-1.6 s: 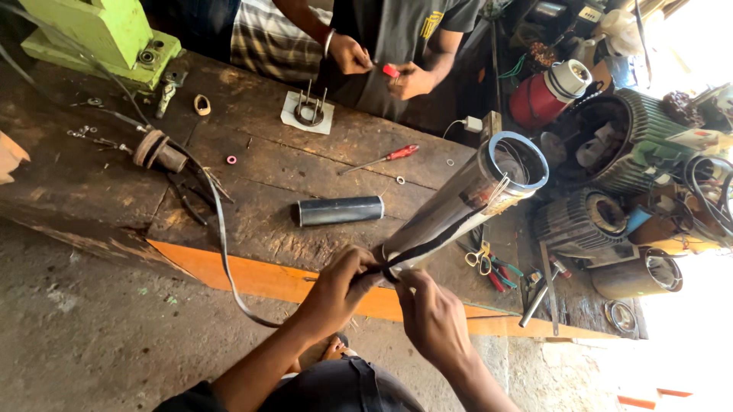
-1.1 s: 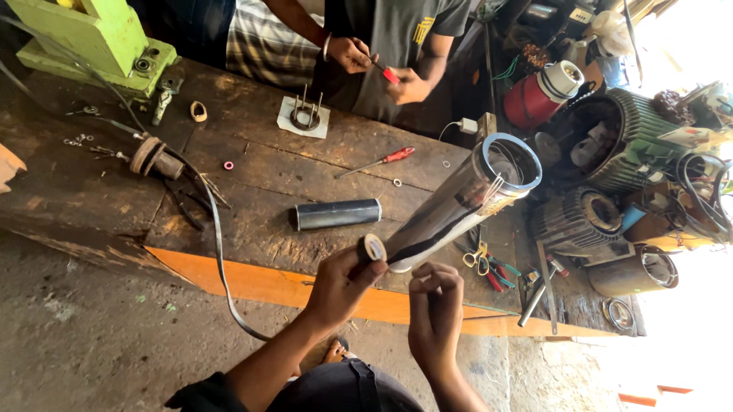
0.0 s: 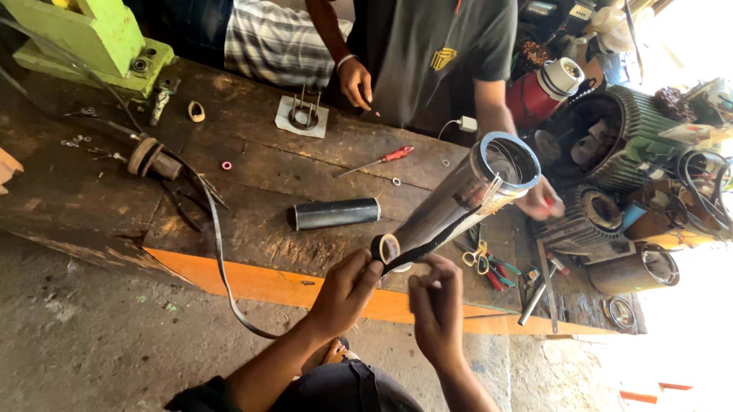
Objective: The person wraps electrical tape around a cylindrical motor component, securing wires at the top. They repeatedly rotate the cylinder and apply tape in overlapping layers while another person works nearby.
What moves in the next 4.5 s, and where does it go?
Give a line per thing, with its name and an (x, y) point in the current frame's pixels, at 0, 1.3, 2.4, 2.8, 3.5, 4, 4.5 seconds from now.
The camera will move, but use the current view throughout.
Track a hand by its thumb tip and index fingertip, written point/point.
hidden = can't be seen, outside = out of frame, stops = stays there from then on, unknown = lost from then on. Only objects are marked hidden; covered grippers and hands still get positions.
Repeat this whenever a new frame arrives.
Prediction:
black electrical tape roll: (386, 248) (391, 260) (389, 240) (405, 250) (409, 252) (410, 239) (435, 254)
long flat black power cable: (403, 260) (412, 255) (412, 254) (395, 263) (394, 255) (429, 255) (418, 266)
left hand: (379, 267)/(372, 278) (394, 284)/(392, 267) (391, 250)/(399, 257) (399, 271)/(400, 255) (392, 264)/(405, 246) (427, 249)/(426, 256) (441, 273)/(425, 255)
right hand: (414, 282)/(422, 268) (415, 292)/(427, 273) (412, 268)/(421, 264) (426, 276)/(439, 260) (448, 274)/(457, 262) (427, 271)/(436, 259) (476, 268)/(476, 252)

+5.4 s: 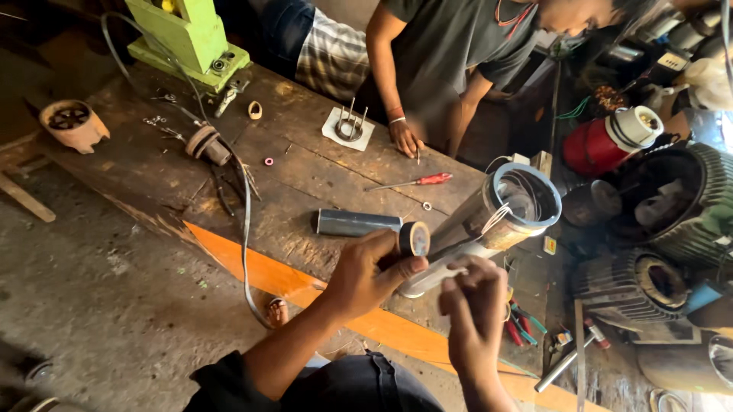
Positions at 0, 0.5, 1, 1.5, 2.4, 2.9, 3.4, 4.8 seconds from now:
black electrical tape roll: (415, 239) (435, 258) (423, 230) (445, 267) (449, 236) (462, 242) (462, 243) (494, 260)
long flat black power cable: (426, 259) (408, 256) (430, 257) (419, 253) (427, 253) (436, 241) (450, 238) (456, 237)
left hand: (425, 268)/(412, 262) (411, 280)/(414, 253) (427, 245)/(404, 256) (418, 264)/(422, 246) (443, 260)/(428, 249) (443, 247)/(434, 235) (459, 225)/(438, 229) (465, 235)/(454, 225)
right hand: (441, 287)/(459, 278) (459, 282)/(474, 271) (428, 277)/(446, 268) (475, 269)/(486, 258) (481, 264)/(490, 243) (500, 258)/(513, 242) (469, 258)/(481, 253) (515, 246)/(526, 245)

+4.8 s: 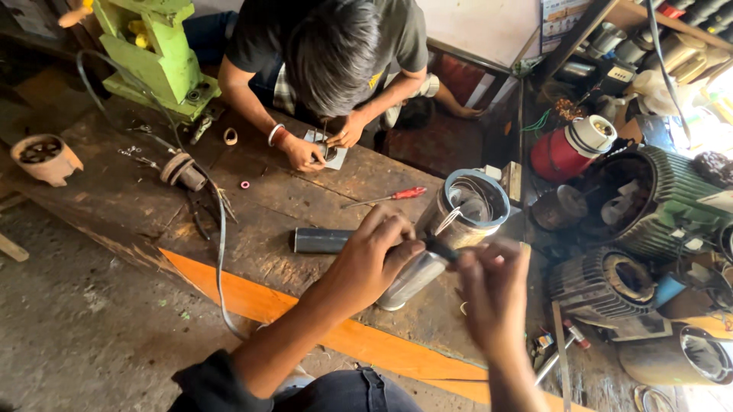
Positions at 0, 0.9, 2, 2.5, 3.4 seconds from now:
black electrical tape roll: (456, 263) (447, 235) (443, 258) (442, 273) (441, 288)
long flat black power cable: (415, 244) (408, 251) (421, 247) (402, 239) (357, 282)
left hand: (422, 241)/(413, 233) (415, 263)/(421, 251) (434, 235)/(417, 222) (426, 220)/(419, 227) (342, 307)/(342, 304)
right hand: (474, 248)/(484, 246) (479, 236)/(481, 230) (433, 253)/(439, 236) (407, 288)/(393, 276) (423, 321)/(428, 306)

